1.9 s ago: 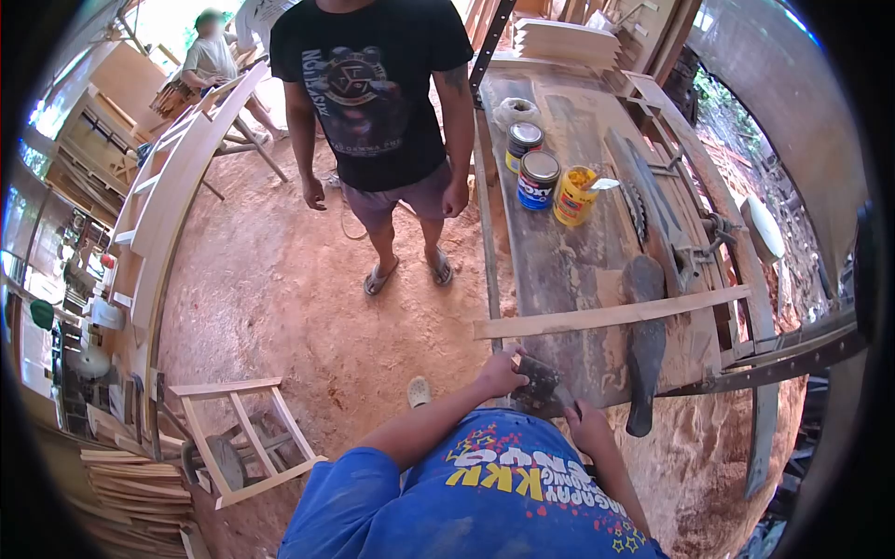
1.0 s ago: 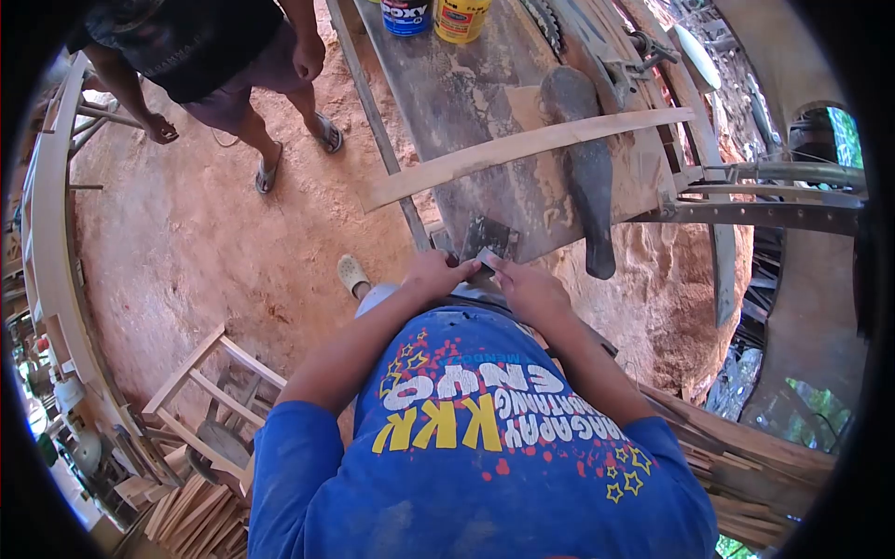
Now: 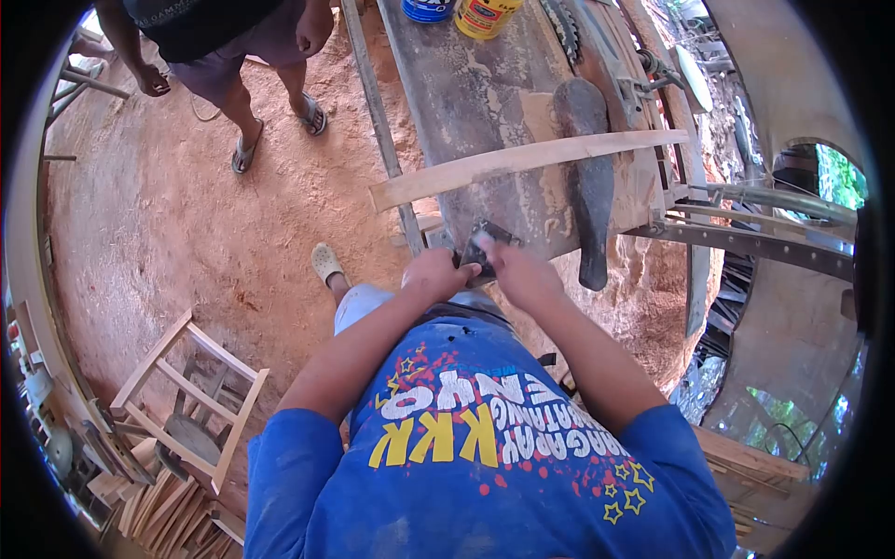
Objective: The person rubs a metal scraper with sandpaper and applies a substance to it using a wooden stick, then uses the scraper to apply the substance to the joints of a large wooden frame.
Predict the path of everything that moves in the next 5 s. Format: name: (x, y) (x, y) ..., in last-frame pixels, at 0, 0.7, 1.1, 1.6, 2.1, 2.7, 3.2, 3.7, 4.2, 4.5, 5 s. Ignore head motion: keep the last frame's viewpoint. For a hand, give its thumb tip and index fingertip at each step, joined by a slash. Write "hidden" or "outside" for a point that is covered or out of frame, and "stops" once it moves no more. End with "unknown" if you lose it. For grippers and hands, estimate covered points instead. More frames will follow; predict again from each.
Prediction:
dark rectangular metal scraper: (489, 243) (486, 237) (484, 262) (489, 254) (487, 256) (493, 264) (505, 254) (546, 259) stops
narrow gray sanding strip: (482, 242) (480, 244) (494, 225) (491, 250) (490, 226) (511, 232) (526, 242) (510, 262) (526, 268) (528, 268) (538, 269)
left hand: (477, 267)/(452, 275) (479, 262)/(448, 271) (477, 271)/(451, 275) (475, 270)/(450, 276) (476, 269)/(450, 278) (476, 272)/(454, 278) (476, 230)/(456, 209) (489, 241)/(497, 240) (492, 265)/(504, 251) (499, 268)/(505, 257) (466, 243)/(438, 232)
right hand: (495, 257)/(487, 247) (491, 253)/(486, 245) (501, 238)/(494, 223) (503, 269)/(499, 257) (500, 239)/(491, 227) (518, 249)/(514, 236) (529, 256)/(534, 231) (513, 277)/(514, 259) (527, 286)/(529, 269) (530, 287)/(529, 268) (547, 286)/(540, 262)

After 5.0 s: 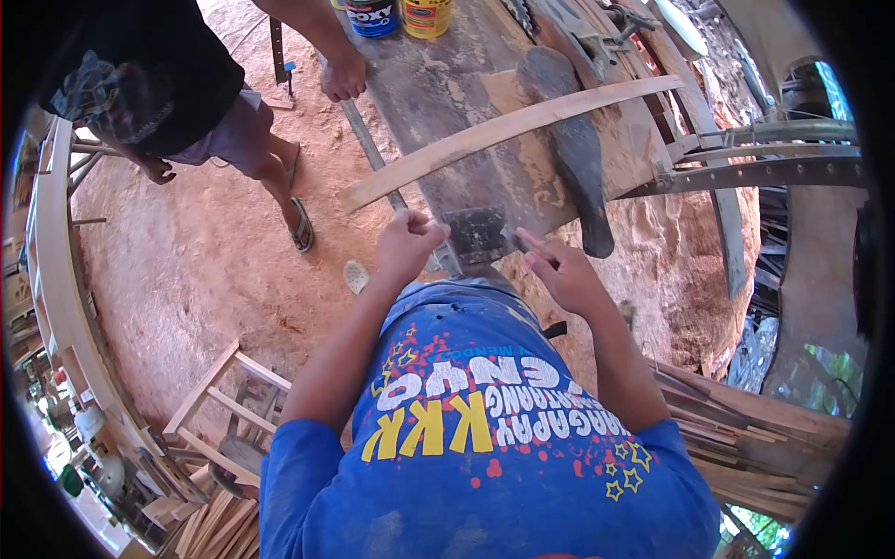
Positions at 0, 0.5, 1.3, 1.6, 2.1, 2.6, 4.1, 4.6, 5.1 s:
dark rectangular metal scraper: (477, 233) (473, 225) (466, 228) (469, 224) (456, 228) (458, 228) (472, 230) (465, 240) (477, 222)
narrow gray sanding strip: (517, 240) (501, 233) (484, 213) (485, 224) (459, 213) (455, 219) (480, 266) (525, 249) (489, 240)
left hand: (445, 229)/(423, 225) (479, 254)/(440, 245) (481, 257)/(448, 250) (479, 250)/(446, 245) (477, 254)/(444, 242) (473, 252)/(445, 248) (444, 245)/(439, 250) (450, 246)/(427, 225) (469, 254)/(435, 243)
right hand: (528, 256)/(520, 233) (512, 252)/(508, 237) (495, 230)/(492, 224) (495, 238)/(491, 230) (473, 228)/(469, 221) (470, 234)/(465, 225) (490, 283)/(496, 263) (525, 261)/(531, 239) (502, 258)/(497, 248)

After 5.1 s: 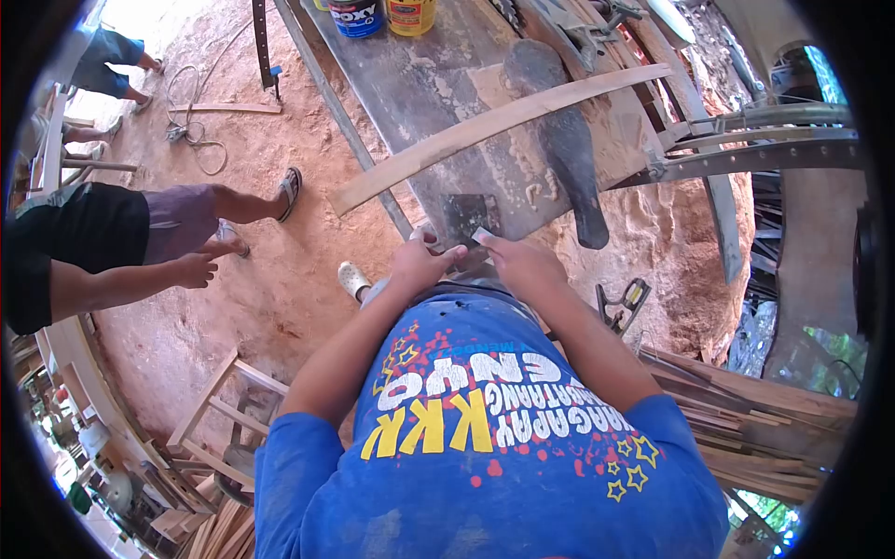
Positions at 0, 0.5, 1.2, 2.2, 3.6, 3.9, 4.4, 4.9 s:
dark rectangular metal scraper: (470, 218) (471, 218) (464, 215) (447, 226) (455, 222) (447, 252) (454, 231) (459, 241)
narrow gray sanding strip: (482, 236) (477, 236) (454, 213) (435, 190) (511, 196) (498, 243) (530, 230) (500, 258)
left hand: (463, 251)/(429, 242) (463, 249)/(432, 244) (462, 248)/(434, 242) (462, 246)/(434, 241) (436, 221)/(433, 205) (407, 193)/(437, 201) (441, 232)/(431, 219) (457, 252)/(434, 268)
right hand: (497, 254)/(492, 243) (489, 246)/(484, 239) (459, 226)/(456, 220) (443, 201)/(444, 198) (504, 233)/(508, 226) (495, 256)/(495, 245) (529, 242)/(526, 218) (504, 263)/(498, 246)

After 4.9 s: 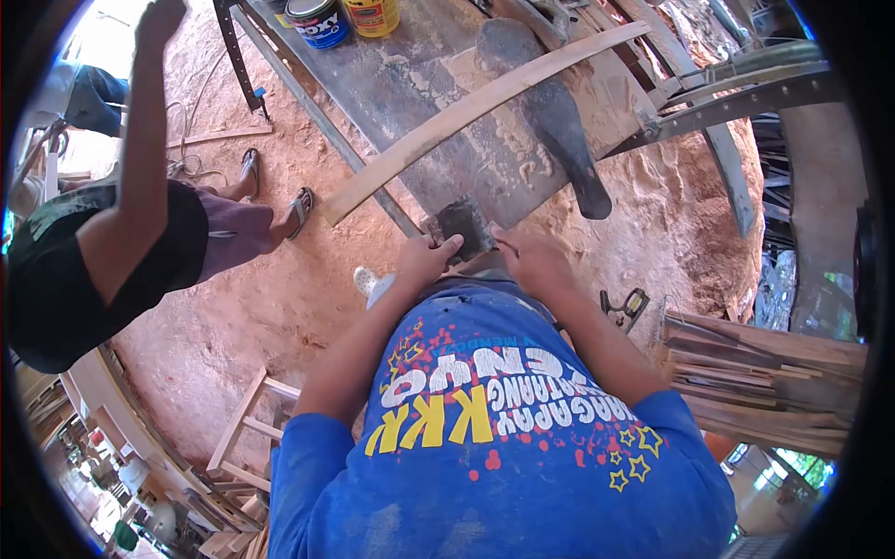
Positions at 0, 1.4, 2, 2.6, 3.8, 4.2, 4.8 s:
narrow gray sanding strip: (501, 242) (492, 203) (484, 234) (501, 186) (487, 221) (480, 195) (484, 218)
left hand: (459, 241)/(439, 261) (461, 235)/(448, 254) (467, 234)/(421, 214) (466, 234)/(423, 208) stops
right hand: (505, 246)/(498, 230) (496, 216)/(493, 194) (494, 241)/(491, 230) (500, 204)/(498, 184) (492, 233)/(490, 214) (484, 205)/(481, 184) (487, 226)/(485, 205)

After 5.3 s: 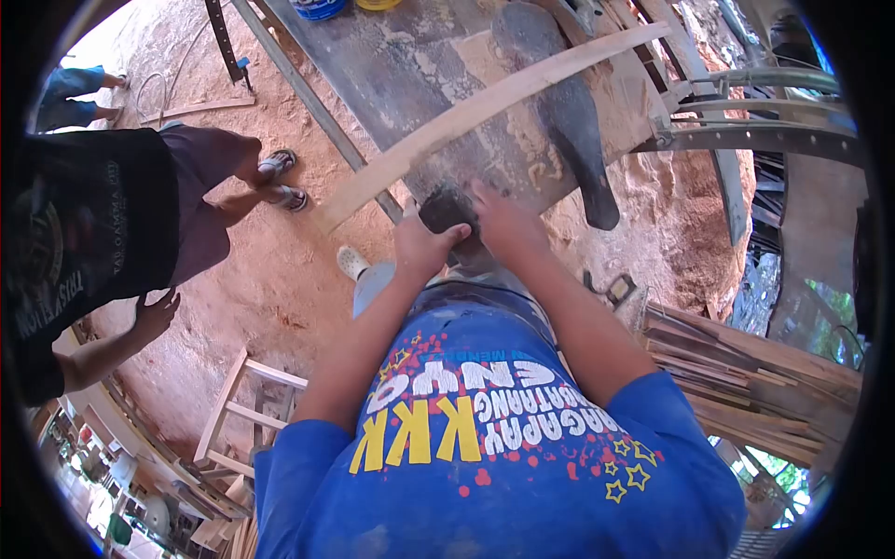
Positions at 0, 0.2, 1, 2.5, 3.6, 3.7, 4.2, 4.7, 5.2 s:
narrow gray sanding strip: (471, 191) (481, 203) (471, 196) (472, 211) (447, 193) (435, 183) (461, 202) (447, 178) (451, 176)
left hand: (467, 231)/(426, 201) (467, 232)/(427, 205) (468, 228)/(423, 205) (461, 230)/(421, 207) (462, 228)/(432, 225) (460, 224)/(432, 221) (463, 229)/(431, 218) (465, 230)/(427, 209) (467, 227)/(435, 224)
right hand: (483, 212)/(481, 189) (493, 222)/(491, 200) (481, 214)/(478, 191) (479, 222)/(478, 201) (456, 213)/(455, 199) (449, 204)/(448, 191) (467, 210)/(464, 198) (461, 194)/(459, 173) (460, 189)/(462, 174)

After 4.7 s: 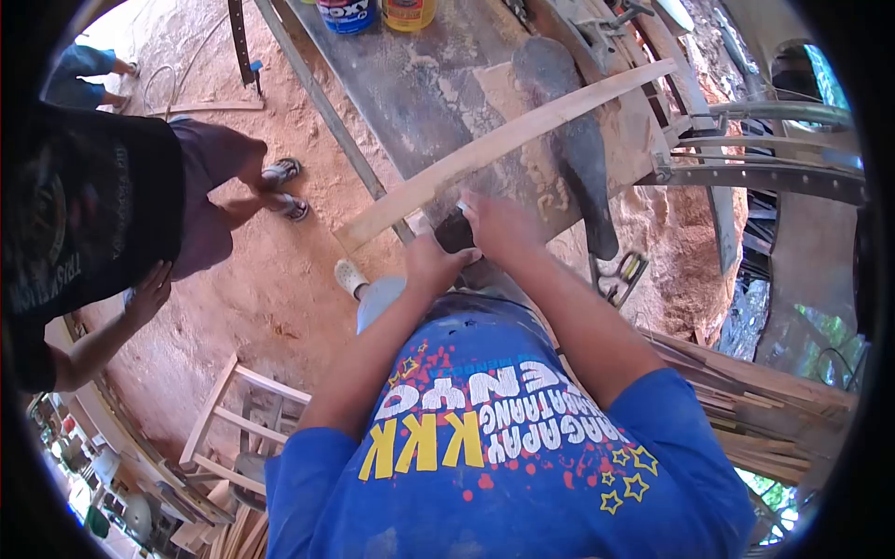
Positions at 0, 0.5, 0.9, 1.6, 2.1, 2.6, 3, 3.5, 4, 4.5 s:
dark rectangular metal scraper: (454, 233) (457, 233) (457, 233) (452, 240) (463, 256) stops
narrow gray sanding strip: (463, 204) (467, 203) (467, 203) (534, 257) (494, 255) (495, 250) (489, 240) (492, 225) stops
left hand: (475, 255)/(440, 232) (477, 252)/(445, 247) (472, 257)/(438, 229) (444, 253)/(445, 250) (467, 266)/(443, 265) (463, 263)/(445, 254) (464, 265)/(448, 255) (468, 263)/(453, 265) (469, 263)/(457, 262) (469, 264)/(455, 254)
right hand: (476, 221)/(474, 201) (476, 217)/(477, 201) (474, 210)/(475, 196) (529, 264)/(525, 242) (503, 273)/(499, 251) (501, 261)/(501, 245) (495, 248)/(495, 232) (495, 240)/(493, 223) (495, 229)/(497, 217) (497, 238)/(497, 223)

